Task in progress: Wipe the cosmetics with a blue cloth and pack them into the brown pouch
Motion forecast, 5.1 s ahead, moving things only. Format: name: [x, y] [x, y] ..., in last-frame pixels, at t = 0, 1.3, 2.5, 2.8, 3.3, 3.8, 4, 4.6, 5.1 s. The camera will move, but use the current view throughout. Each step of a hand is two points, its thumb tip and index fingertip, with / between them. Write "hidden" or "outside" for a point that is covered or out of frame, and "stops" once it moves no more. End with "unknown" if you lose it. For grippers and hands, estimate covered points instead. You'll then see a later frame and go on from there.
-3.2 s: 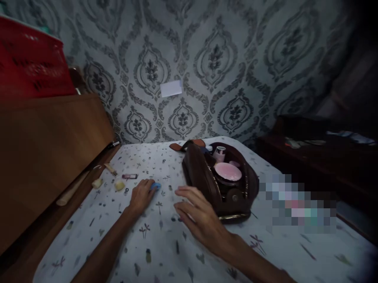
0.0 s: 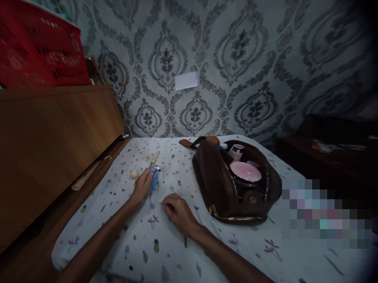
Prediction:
blue cloth: [154, 181] [155, 182] [159, 187] [164, 196] [165, 186] [167, 194] [161, 197] [157, 194] [158, 197]
pink lipstick tube: [156, 169] hidden [169, 197] [171, 197] [168, 198] [172, 197] [168, 199] stops
left hand: [153, 171]/[152, 179] [177, 177]/[177, 173] [160, 177]/[160, 179] [169, 189]/[171, 189] [164, 183]/[168, 179] [165, 190]/[172, 192] [161, 194]/[166, 198] [158, 191]/[162, 194] [159, 194]/[164, 197]
right hand: [165, 206]/[161, 209] [173, 198]/[170, 201] [172, 194]/[175, 190] [172, 195]/[174, 190] [171, 195]/[173, 189] [171, 197]/[176, 184] [172, 195]/[174, 189] [168, 199]/[170, 189] [169, 198]/[171, 191]

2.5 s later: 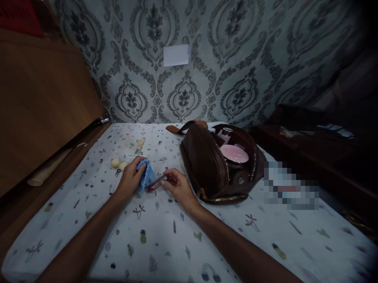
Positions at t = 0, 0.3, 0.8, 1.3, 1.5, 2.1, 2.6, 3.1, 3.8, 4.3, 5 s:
blue cloth: [146, 175] [151, 184] [153, 173] [155, 181] [149, 184] [144, 182] [144, 185] [141, 186] [146, 182] [144, 185] [143, 178]
pink lipstick tube: [157, 184] [159, 184] [156, 185] [161, 184] [156, 186] [152, 186] [154, 187] [154, 186] [155, 184] [160, 181] [164, 176]
left hand: [147, 163]/[147, 166] [157, 175]/[159, 176] [151, 169]/[155, 166] [153, 177]/[160, 178] [149, 181]/[154, 185] [145, 178]/[149, 181] [146, 182]/[152, 184] [143, 184]/[145, 189] [145, 180]/[151, 183] [145, 183]/[150, 186] [147, 173]/[148, 169]

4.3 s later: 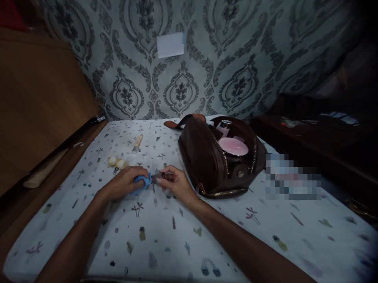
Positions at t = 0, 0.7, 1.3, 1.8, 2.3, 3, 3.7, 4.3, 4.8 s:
blue cloth: [142, 182] [141, 175] [140, 173] [155, 169] [165, 164] [187, 167] [192, 160] [169, 168] [155, 168]
pink lipstick tube: [158, 177] [162, 172] [155, 174] [248, 116] [229, 124] [236, 138] [259, 99] [224, 116] hidden
left hand: [143, 180]/[148, 182] [145, 169]/[146, 165] [141, 162]/[139, 160] [158, 159]/[153, 157] [167, 147]/[161, 146] [187, 158]/[183, 144] [202, 150]/[192, 158] [176, 158]/[171, 166] [160, 158]/[158, 165]
right hand: [156, 179]/[162, 174] [161, 172]/[166, 171] [155, 187]/[159, 182] [241, 131]/[242, 133] [224, 140]/[227, 138] [240, 144]/[214, 146] [243, 109]/[247, 109] [227, 116]/[228, 122] [193, 150]/[191, 160]

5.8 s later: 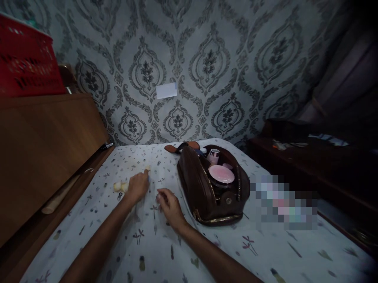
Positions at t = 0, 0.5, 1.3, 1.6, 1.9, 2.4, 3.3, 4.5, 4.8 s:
blue cloth: [138, 195] [131, 195] [139, 189] [162, 200] [156, 196] [146, 191] [146, 194] [150, 199] [149, 202]
makeup brush with cream handle: [148, 170] [158, 184] [155, 193] [152, 196] [158, 201] [155, 200] [154, 202] [154, 206] [154, 206]
left hand: [148, 180]/[148, 176] [131, 193]/[130, 194] [141, 184]/[142, 183] [159, 202]/[161, 201] [153, 197]/[153, 197] [144, 193]/[146, 192] [143, 195]/[144, 195] [146, 200]/[148, 199] [145, 203]/[145, 205]
right hand: [160, 195]/[156, 193] [162, 200]/[157, 196] [162, 199]/[161, 196] [162, 206]/[161, 192] [162, 206]/[160, 193] [162, 205]/[160, 203] [162, 207]/[159, 204] [160, 210]/[159, 209] [160, 211]/[159, 209]

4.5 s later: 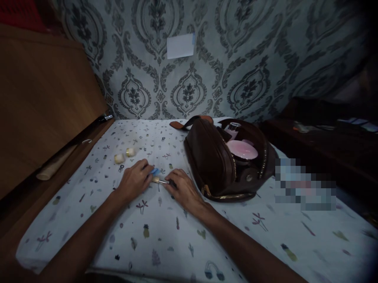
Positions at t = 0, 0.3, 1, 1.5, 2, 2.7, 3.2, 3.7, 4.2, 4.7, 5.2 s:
blue cloth: [155, 172] [153, 175] [154, 172] [143, 186] [146, 186] [144, 195] [143, 191] [141, 189] [141, 189] [140, 187] [140, 186]
makeup brush with cream handle: [158, 180] [158, 181] [158, 181] [160, 176] [169, 178] [161, 187] [160, 186] [158, 185] [156, 183] [157, 186] [160, 182]
left hand: [151, 173]/[152, 173] [149, 177]/[149, 178] [157, 175]/[151, 177] [154, 165]/[144, 180] [148, 159]/[144, 176] [153, 166]/[146, 178] [147, 162]/[142, 175] [145, 160]/[141, 173] stops
right hand: [165, 183]/[164, 183] [165, 185]/[164, 183] [164, 184]/[162, 182] [163, 177]/[165, 168] [163, 174]/[165, 178] [155, 193]/[159, 192] [159, 180]/[157, 179] [159, 179]/[158, 176] [155, 191]/[157, 179] [155, 190]/[158, 188] [158, 191]/[159, 178]

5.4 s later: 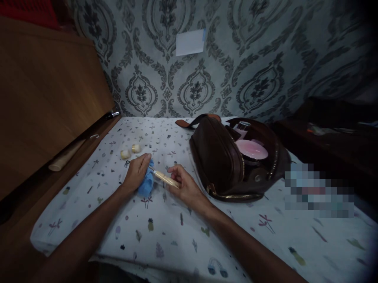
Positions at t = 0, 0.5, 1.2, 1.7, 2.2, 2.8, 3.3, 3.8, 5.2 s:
blue cloth: [146, 182] [146, 181] [146, 180] [145, 181] [144, 182] [146, 184] [148, 171] [157, 183] [160, 196]
makeup brush with cream handle: [165, 178] [165, 178] [162, 176] [161, 177] [163, 181] [163, 177] [160, 168] [163, 176] [169, 173]
left hand: [150, 154]/[145, 167] [150, 154]/[145, 167] [150, 154]/[145, 166] [150, 155]/[145, 167] [150, 156]/[146, 168] [154, 160]/[151, 169] [141, 147]/[148, 157] [162, 162]/[161, 166] [171, 173]/[162, 184]
right hand: [166, 186]/[168, 173] [164, 187]/[168, 173] [165, 182]/[168, 178] [165, 185]/[165, 180] [166, 177]/[166, 190] [165, 183]/[166, 182] [166, 175]/[167, 182] [166, 175]/[166, 187] [172, 169]/[170, 168]

